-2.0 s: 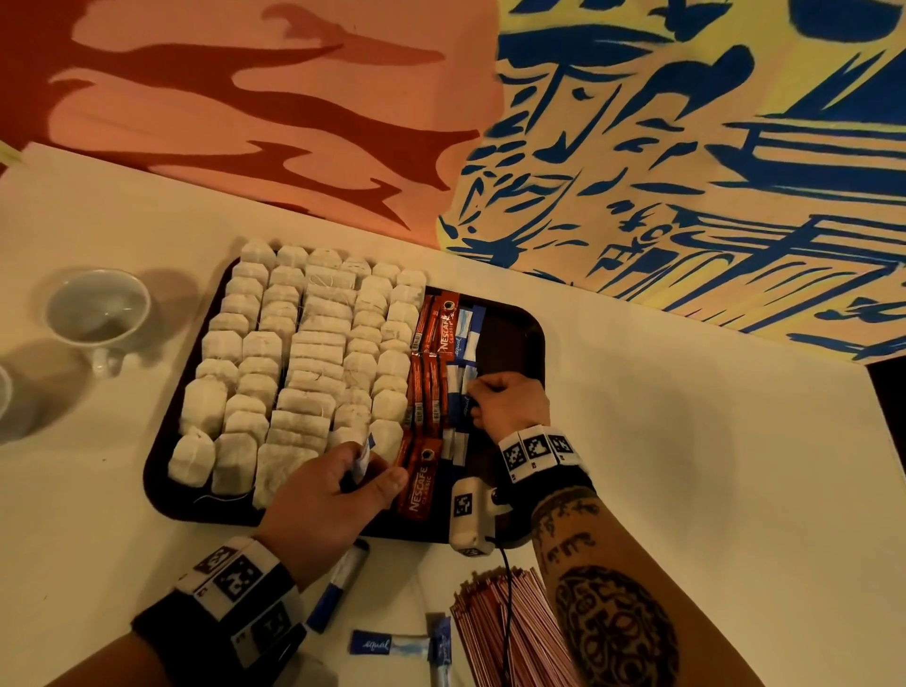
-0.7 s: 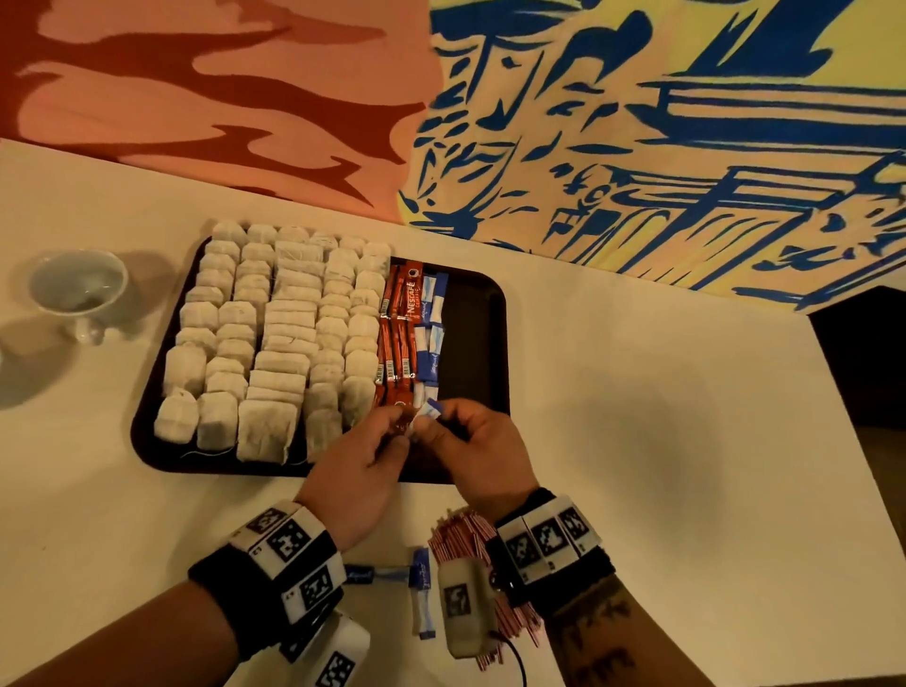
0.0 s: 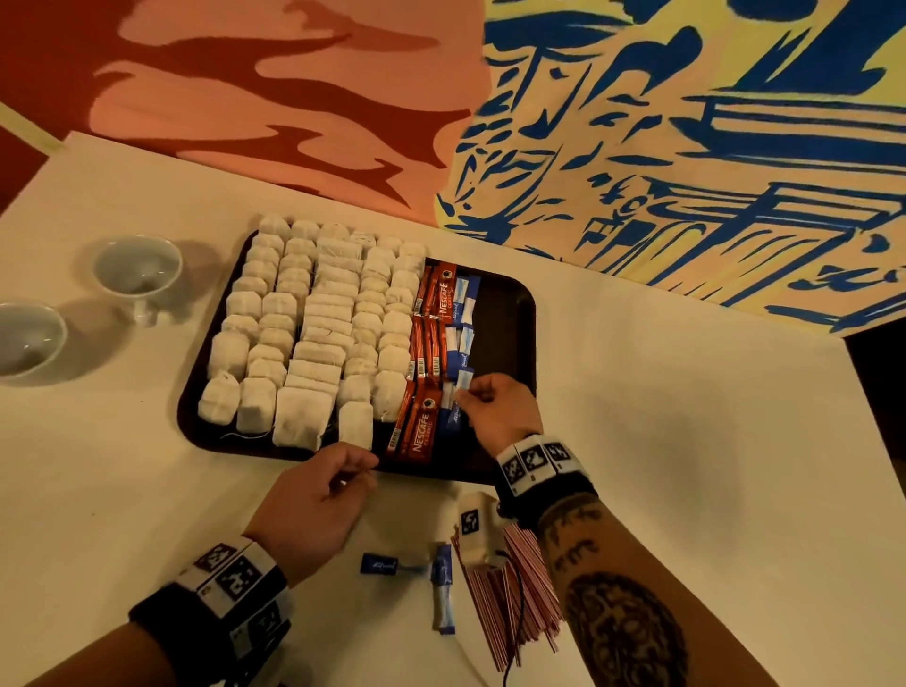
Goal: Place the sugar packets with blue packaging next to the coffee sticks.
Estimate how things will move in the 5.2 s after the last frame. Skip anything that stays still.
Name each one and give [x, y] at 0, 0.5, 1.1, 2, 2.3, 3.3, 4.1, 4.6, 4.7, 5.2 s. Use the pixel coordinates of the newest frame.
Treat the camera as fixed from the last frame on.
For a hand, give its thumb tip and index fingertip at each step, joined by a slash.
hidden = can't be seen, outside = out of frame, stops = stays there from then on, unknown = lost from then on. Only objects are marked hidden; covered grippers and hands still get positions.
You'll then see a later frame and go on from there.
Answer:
blue sugar packet: [462, 390] [448, 403] [457, 412] stops
blue sugar packet: hidden [344, 511] [369, 512] hidden hidden [404, 426] [368, 401] [367, 403] [370, 400] [402, 404]
blue sugar packet: [394, 565] [394, 565] [394, 565] [422, 566] [420, 534] [415, 421] [376, 396] [376, 398] [381, 397] [413, 401]
blue sugar packet: [443, 588] [443, 588] [443, 588] [443, 588] [448, 602] [452, 413] [466, 396] [460, 401] [460, 402] hidden
left hand: [370, 474]/[380, 462] [336, 479]/[348, 471] [363, 523]/[359, 502] [418, 552]/[422, 541] [443, 600]/[465, 571] [432, 426]/[441, 425] [386, 403]/[401, 402] [387, 402]/[397, 403] [393, 395]/[398, 415] [430, 397]/[424, 426]
right hand: [456, 387]/[465, 387] [443, 393]/[457, 396] [452, 481]/[457, 476] [454, 475]/[464, 472] [455, 474]/[466, 470] [448, 424]/[451, 432] [457, 393]/[472, 393] [449, 402]/[467, 395] [454, 398]/[473, 395] [426, 385]/[422, 391]

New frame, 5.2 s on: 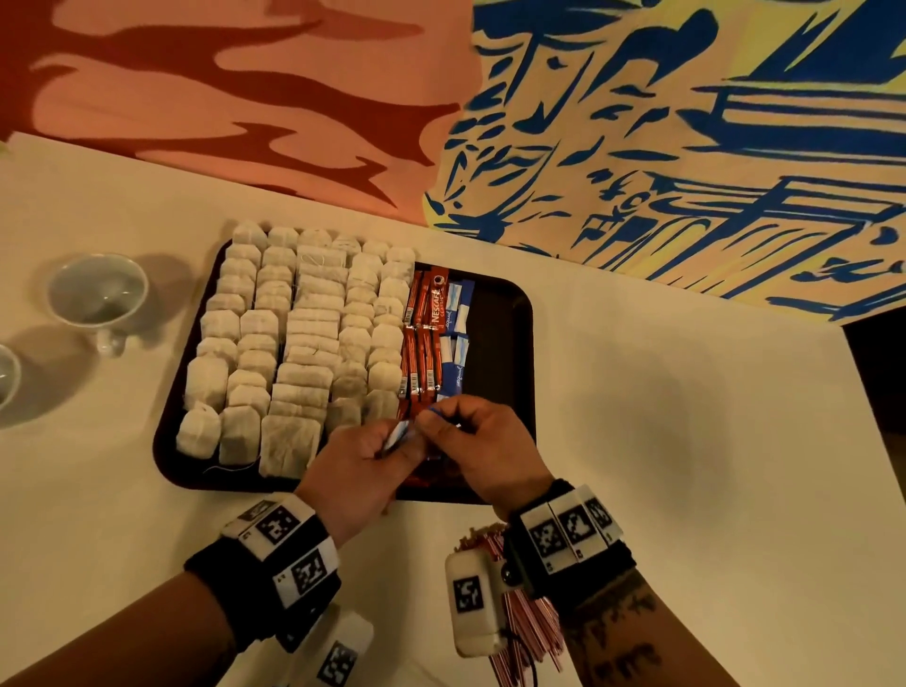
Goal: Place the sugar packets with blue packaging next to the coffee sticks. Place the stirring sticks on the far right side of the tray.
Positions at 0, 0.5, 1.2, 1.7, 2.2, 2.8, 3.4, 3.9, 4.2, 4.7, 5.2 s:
blue sugar packet: [395, 435] [371, 407] [369, 398] [433, 426] [456, 368] [450, 360] [468, 362] stops
blue sugar packet: [406, 428] [456, 306] [463, 309] stops
bunch of red stirring sticks: [521, 606] [521, 606] [521, 606] [521, 606] [521, 606] [521, 606] [521, 606] [481, 569] [409, 557] [425, 536] [543, 381]
left hand: [424, 428]/[419, 461] [378, 398]/[395, 412] [375, 389]/[388, 410] [428, 441]/[446, 444] [389, 460]/[406, 449] [351, 465]/[370, 464] [373, 515]/[387, 519] [400, 553]/[412, 556] [376, 542]/[386, 540] [361, 540]/[374, 532] [424, 552]/[434, 541]
right hand: [420, 414]/[415, 421] [451, 285]/[463, 284] [464, 271]/[470, 274] [437, 421]/[436, 421] [454, 353]/[462, 352] [437, 340]/[458, 339] [512, 463]/[518, 456] [458, 583]/[504, 522] [395, 583]/[419, 498] [431, 542]/[434, 517] [529, 377]/[533, 382]

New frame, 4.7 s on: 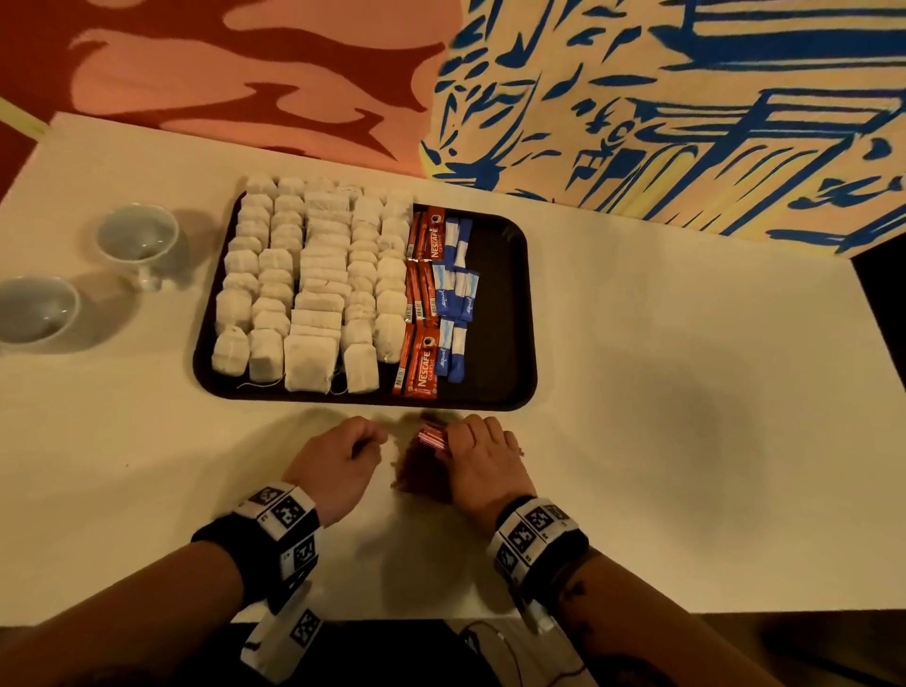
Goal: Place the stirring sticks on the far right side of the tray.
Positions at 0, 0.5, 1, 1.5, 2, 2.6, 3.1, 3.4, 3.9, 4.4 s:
bunch of red stirring sticks: [433, 436] [533, 294] [499, 283] [493, 302] [498, 321] stops
bunch of red stirring sticks: [422, 472] [422, 472] [422, 472] [422, 472] [498, 463] [496, 460] [475, 405] [430, 341] [421, 351] [416, 321]
bunch of red stirring sticks: hidden hidden hidden hidden hidden [498, 473] [498, 473] [498, 473] [448, 450] [462, 433]
left hand: [376, 442]/[387, 436] [432, 448]/[441, 441] [422, 446]/[435, 435] [430, 447]/[440, 431] [477, 533]/[483, 421] [458, 458]/[480, 443] [461, 413]/[459, 410] [431, 356]/[436, 353] [431, 341]/[440, 346] [421, 311]/[433, 318]
right hand: [440, 447]/[443, 430] [523, 294]/[528, 303] [495, 302]/[516, 282] [484, 311]/[512, 291] [545, 352]/[555, 347] [564, 400]/[551, 401] [559, 416]/[548, 404] [502, 445]/[511, 418] [450, 470]/[452, 442] [476, 453]/[474, 443]

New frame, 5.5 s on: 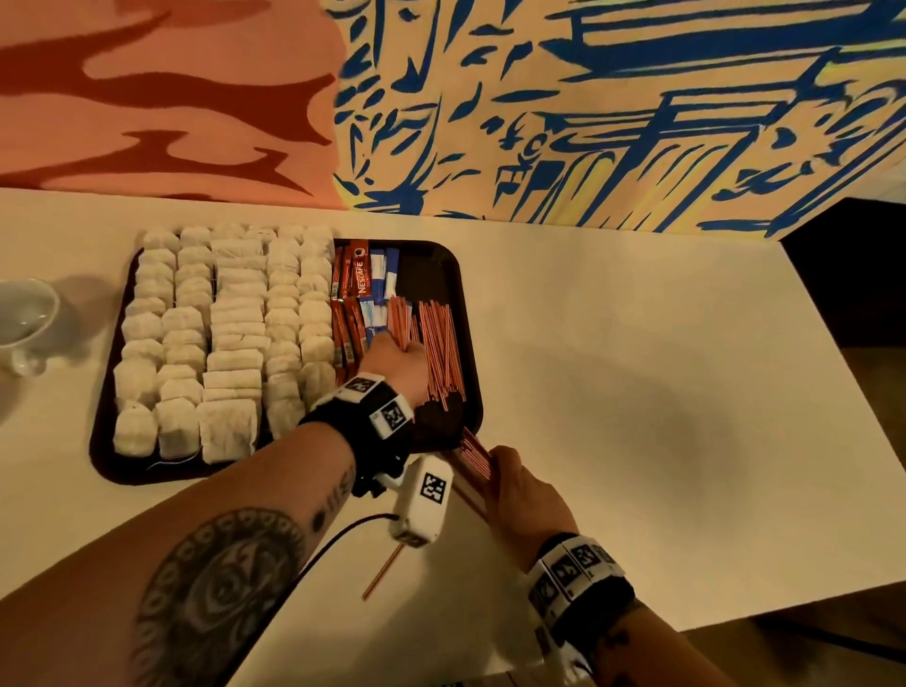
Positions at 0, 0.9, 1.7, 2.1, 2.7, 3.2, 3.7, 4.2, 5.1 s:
bunch of red stirring sticks: [403, 333] [431, 328] [433, 335] [435, 347] stops
bunch of red stirring sticks: [474, 460] [499, 446] [497, 451] [457, 482] [465, 479] [447, 505] [448, 498] [442, 502] [461, 447]
single red stirring stick: [382, 571] [382, 571] [382, 571] [382, 571] [382, 571] [382, 571] [419, 525] [428, 530] [426, 473]
left hand: [417, 339]/[410, 349] [449, 362]/[412, 335] [449, 359]/[419, 338] [385, 394]/[387, 373] [343, 480]/[358, 475] [359, 526]/[362, 511] [414, 537]/[408, 518] [407, 525]/[403, 499] [429, 405]/[434, 432]
right hand: [477, 483]/[482, 458] [492, 482]/[492, 465] [488, 474]/[494, 475] [471, 495]/[469, 475] [481, 492]/[494, 488] [464, 503]/[479, 513] [463, 503]/[476, 499] [453, 504]/[473, 494] [440, 412]/[428, 415]

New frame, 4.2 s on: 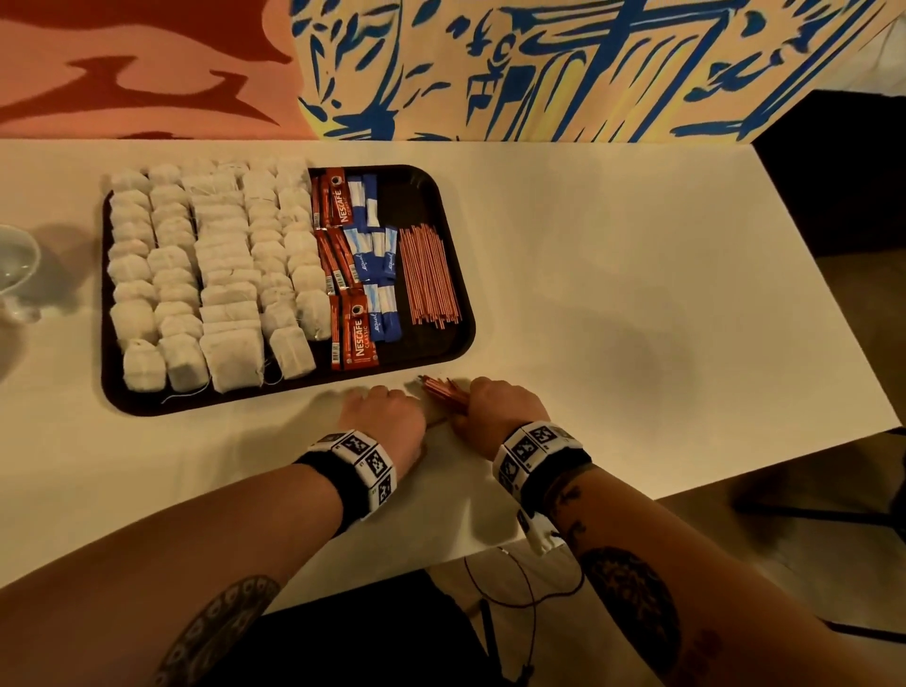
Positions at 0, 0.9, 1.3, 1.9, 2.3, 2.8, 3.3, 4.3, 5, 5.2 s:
bunch of red stirring sticks: [446, 394] [460, 340] [461, 322] [445, 289] [436, 277] [445, 239] [431, 251] [429, 271] [431, 231] [431, 231]
single red stirring stick: [436, 422] [429, 365] hidden hidden hidden hidden hidden hidden hidden hidden
left hand: [415, 430]/[409, 411] [424, 313]/[432, 338] [439, 318]/[443, 323] [377, 270]/[429, 277] [393, 281]/[424, 287] [373, 308]/[393, 322] [340, 311]/[364, 322] [312, 334]/[332, 340] [260, 333]/[272, 334] [156, 369]/[147, 345]
right hand: [455, 409]/[473, 400] [436, 318]/[424, 324] [440, 297]/[425, 302] [399, 283]/[396, 297] [392, 267]/[389, 262] [440, 246]/[452, 236] [429, 260]/[446, 244] [400, 331]/[405, 285] [416, 313]/[412, 283] [422, 357]/[449, 289]

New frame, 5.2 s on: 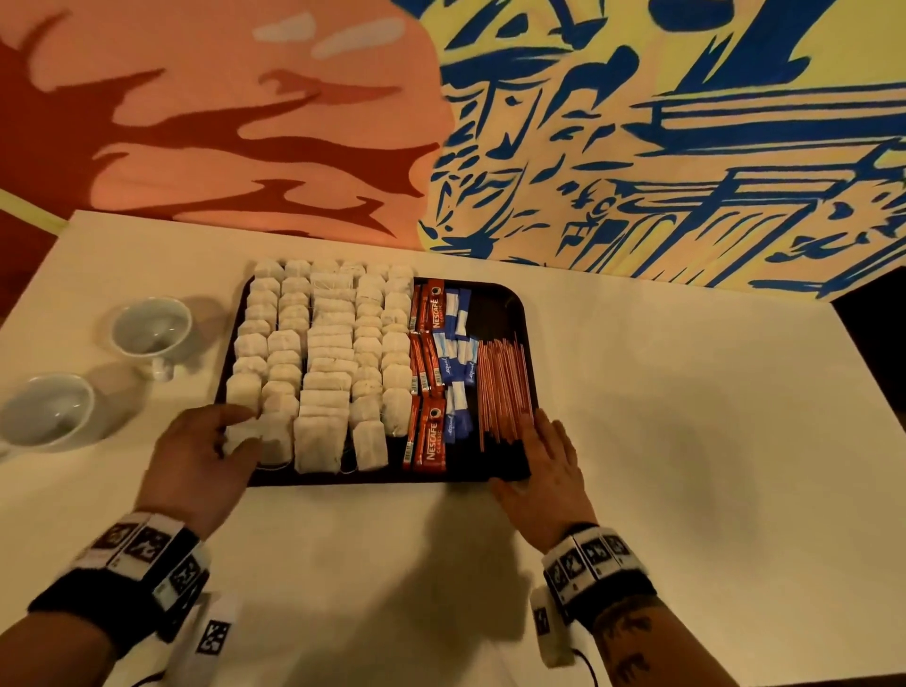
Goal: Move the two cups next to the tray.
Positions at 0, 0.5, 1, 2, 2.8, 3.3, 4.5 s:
black tray of tea bags and packets: [375, 377] [378, 372] [394, 336] [356, 338] stops
white cup: [151, 331] [151, 331] [151, 331] [151, 331] [147, 326] [193, 275] [209, 238]
white cup: [47, 412] [47, 412] [47, 412] [47, 412] [60, 412] [105, 374] [192, 308]
left hand: [259, 447]/[256, 422] [256, 486]/[221, 424] [279, 437]/[247, 387] [181, 451]/[194, 435] [76, 452]/[19, 375] [124, 393]/[89, 359] [183, 319]/[150, 303]
right hand: [491, 473]/[526, 410] [508, 469]/[539, 418] [515, 426]/[544, 379] [442, 491]/[444, 474] [127, 363]/[167, 277] [177, 315]/[204, 241] [204, 251]/[214, 200]

